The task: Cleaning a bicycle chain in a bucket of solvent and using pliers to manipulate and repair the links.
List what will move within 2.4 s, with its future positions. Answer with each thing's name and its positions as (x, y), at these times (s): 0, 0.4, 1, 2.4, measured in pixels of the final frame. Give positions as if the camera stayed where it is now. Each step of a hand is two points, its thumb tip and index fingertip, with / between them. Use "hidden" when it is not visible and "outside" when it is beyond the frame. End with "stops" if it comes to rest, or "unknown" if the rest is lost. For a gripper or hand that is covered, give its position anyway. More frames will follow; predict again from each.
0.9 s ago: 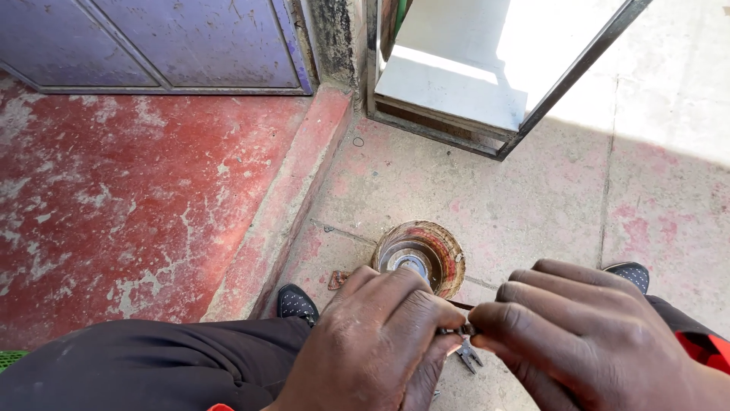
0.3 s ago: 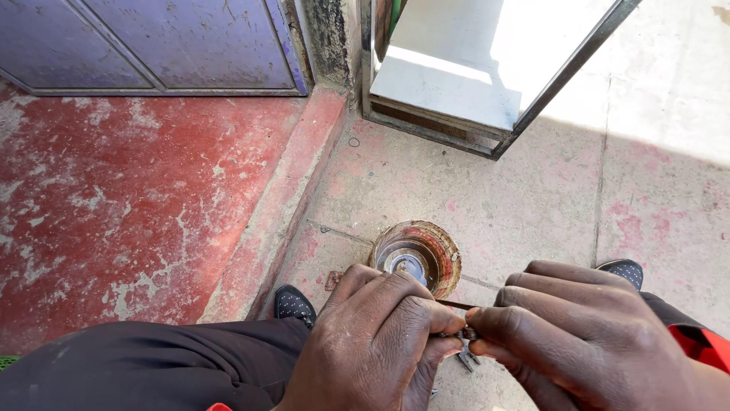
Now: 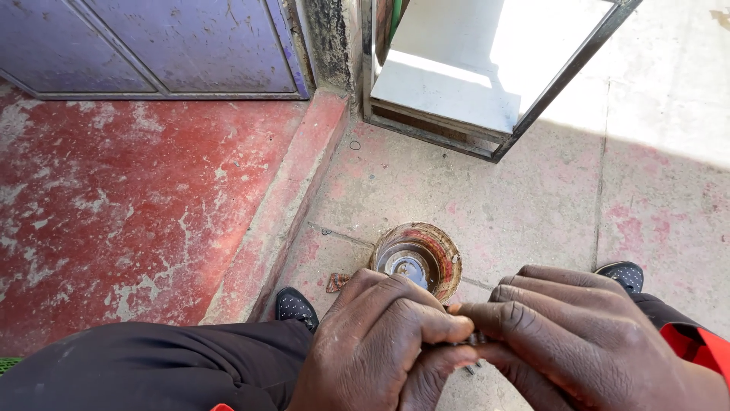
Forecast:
rusty bicycle chain: (474, 338) (460, 323) (466, 319) (464, 330)
left hand: (471, 345)/(457, 331) (447, 328)/(441, 313) (454, 325)/(452, 308) (459, 330)/(447, 323)
right hand: (473, 355)/(464, 331) (483, 333)/(476, 321) (484, 329)/(474, 318) (481, 340)/(474, 328)

